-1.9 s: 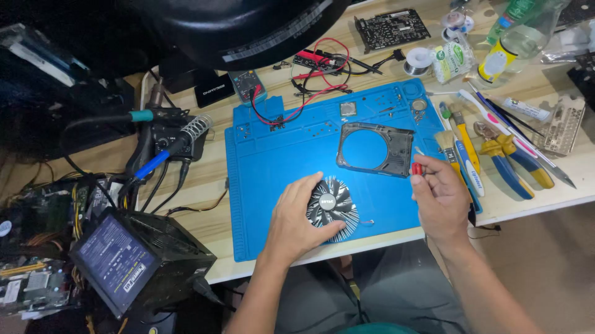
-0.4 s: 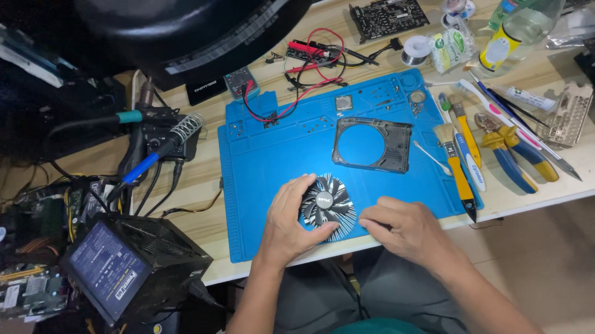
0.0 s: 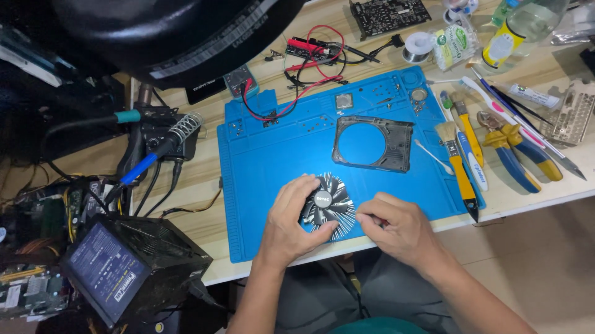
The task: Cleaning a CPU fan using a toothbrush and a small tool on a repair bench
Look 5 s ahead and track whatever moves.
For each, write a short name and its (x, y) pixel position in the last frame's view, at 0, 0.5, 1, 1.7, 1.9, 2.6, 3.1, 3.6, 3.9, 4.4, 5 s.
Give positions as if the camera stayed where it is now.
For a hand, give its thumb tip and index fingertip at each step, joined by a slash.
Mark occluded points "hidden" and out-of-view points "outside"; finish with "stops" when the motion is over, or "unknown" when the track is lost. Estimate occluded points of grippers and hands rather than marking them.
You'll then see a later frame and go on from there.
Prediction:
small black cooling fan: (323, 199) (324, 201) (322, 201) (321, 202) (321, 204) (319, 203) (311, 194) (292, 184) (291, 185) (283, 190) (283, 185)
red-handled screwdriver: (379, 222) (377, 229) (377, 229) hidden hidden (374, 221) (376, 215) (371, 204) (368, 197) (363, 188) (391, 93)
left hand: (339, 224)/(319, 182) (335, 228)/(321, 190) (338, 219)/(315, 186) (341, 225)/(316, 183) (339, 226)/(316, 186) (337, 225)/(316, 188) (329, 220)/(303, 185) (293, 199)/(287, 178) (279, 191)/(289, 179) (254, 184)/(289, 181) (254, 183)/(287, 176)
right hand: (360, 215)/(357, 219) (359, 219)/(355, 222) (362, 217)/(359, 225) (359, 222)/(355, 217) (362, 219)/(358, 218) (357, 213)/(351, 206) (352, 206)/(349, 201) (330, 206)/(325, 197) (325, 205)/(319, 199) (343, 185)/(339, 180) (376, 94)/(373, 100)

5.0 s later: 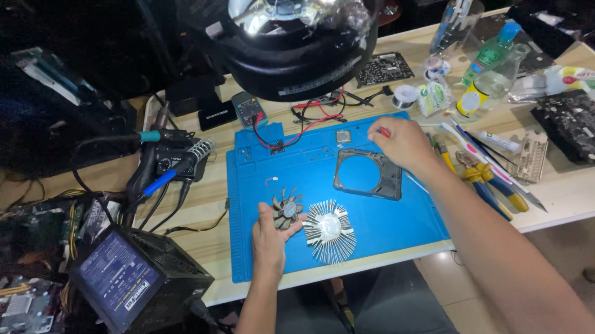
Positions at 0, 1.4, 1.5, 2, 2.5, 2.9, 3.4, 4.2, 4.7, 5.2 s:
small black cooling fan: (288, 209) (279, 205) (280, 206) (284, 208) (292, 210) (291, 210) (288, 206) (273, 210) (282, 210) (298, 210)
round finned aluminium heatsink: (329, 229) (329, 229) (329, 229) (329, 229) (329, 229) (329, 229) (329, 229) (329, 230) (358, 201) (371, 167)
red-handled screwdriver: (385, 133) (389, 205) (386, 210) (380, 219) (379, 222) (377, 223) (366, 220) hidden hidden hidden
left hand: (263, 205)/(291, 201) (279, 213)/(279, 194) (281, 214)/(282, 199) (287, 218)/(282, 208) (292, 219)/(287, 205) (291, 220)/(287, 204) (287, 218)/(285, 203) (274, 221)/(271, 211) (281, 221)/(277, 210) (296, 220)/(287, 204)
right hand: (373, 133)/(369, 137) (375, 207)/(367, 202) (373, 212)/(365, 207) (364, 219)/(358, 211) (364, 220)/(358, 214) (363, 222)/(357, 215) (369, 219)/(355, 216) (312, 264)/(337, 216) (347, 233)/(368, 196) (366, 198)/(376, 157)

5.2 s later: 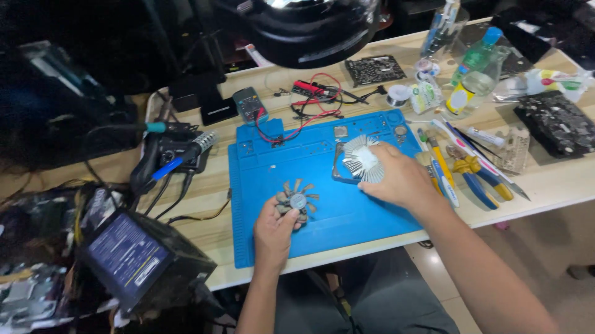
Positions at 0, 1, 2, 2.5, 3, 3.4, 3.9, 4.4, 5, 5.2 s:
small black cooling fan: (297, 200) (305, 202) (310, 201) (307, 202) (307, 201) (305, 204) (304, 206) (306, 207) (295, 209) (326, 258)
narrow yellow-handled brush: (442, 162) (442, 162) (442, 162) (442, 162) (442, 162) (442, 162) (442, 162) (434, 136) outside outside
left hand: (295, 210)/(286, 196) (300, 211)/(294, 192) (303, 212)/(292, 189) (300, 210)/(289, 190) (300, 210)/(290, 190) (300, 214)/(286, 193) (299, 213)/(285, 194) (302, 213)/(288, 194) (290, 222)/(278, 203) (318, 269)/(308, 249)
right hand: (362, 187)/(371, 150) (582, 180)/(581, 172) (463, 280)/(457, 276) outside outside (366, 302)/(363, 303) (448, 164)/(453, 176) (424, 135)/(449, 147) outside outside

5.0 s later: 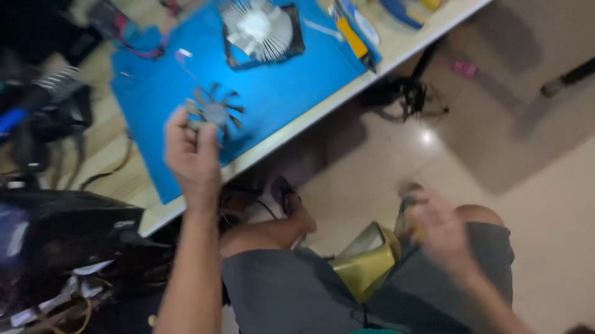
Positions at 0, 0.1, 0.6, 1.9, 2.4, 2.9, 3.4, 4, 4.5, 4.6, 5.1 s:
small black cooling fan: (215, 113) (271, 160) (332, 212) (339, 222) (340, 221) (337, 223) (336, 223) (335, 221) (333, 219) (333, 219) (337, 221)
narrow yellow-handled brush: (416, 223) (389, 251) (391, 256) (375, 260) (371, 256) (368, 260) (367, 265) (361, 264) (363, 259) (364, 261) (367, 264)
left hand: (213, 130)/(190, 110) (264, 174)/(249, 155) (326, 218)/(319, 210) (334, 223)/(329, 220) (334, 223)/(328, 220) (332, 224)/(327, 221) (330, 225)/(325, 223) (330, 224)/(325, 221) (327, 222)/(323, 220) (328, 223)/(323, 220) (332, 224)/(328, 219)
right hand: (427, 205)/(409, 204) (395, 248)/(386, 246) (377, 254)/(371, 246) (363, 256)/(359, 254) (367, 253)/(364, 251) (362, 256)/(360, 258) (358, 261)/(351, 258) (354, 264)/(349, 263) (356, 258)/(349, 253) (355, 261)/(348, 256) (361, 261)/(355, 255)

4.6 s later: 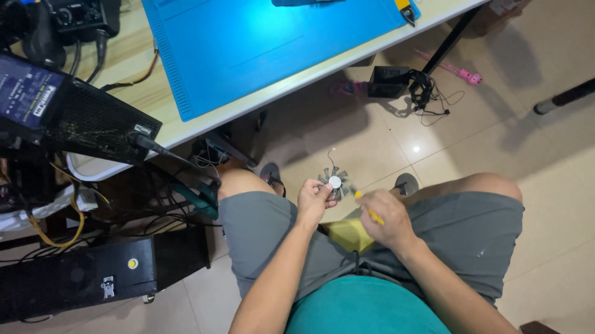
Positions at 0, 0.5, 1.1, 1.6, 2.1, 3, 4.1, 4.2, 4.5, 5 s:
narrow yellow-handled brush: (368, 206) (371, 208) (381, 202) (372, 207) (378, 207) (360, 215) (376, 217) (371, 216) (373, 215) (375, 208)
right hand: (358, 208)/(352, 203) (364, 207)/(358, 201) (376, 202)/(370, 198) (369, 207)/(360, 204) (374, 209)/(368, 205) (357, 215)/(352, 214) (362, 206)/(358, 207) (359, 206)/(354, 206) (362, 208)/(358, 208) (360, 202)/(356, 198)

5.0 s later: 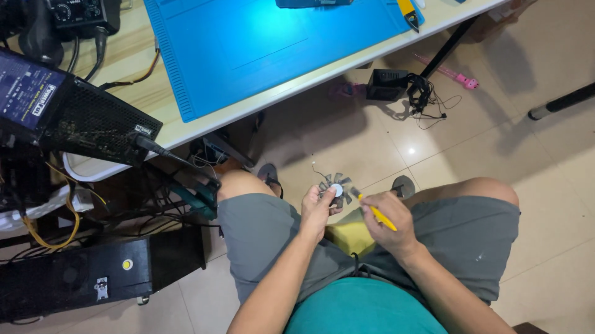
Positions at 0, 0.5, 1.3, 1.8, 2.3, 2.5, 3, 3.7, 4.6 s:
right hand: (362, 206)/(358, 202) (362, 213)/(358, 213) (363, 212)/(359, 211) (365, 212)/(362, 211) (367, 208)/(362, 207) (372, 205)/(368, 203) (370, 207)/(366, 205) (371, 205)/(367, 202) (362, 216)/(360, 216)

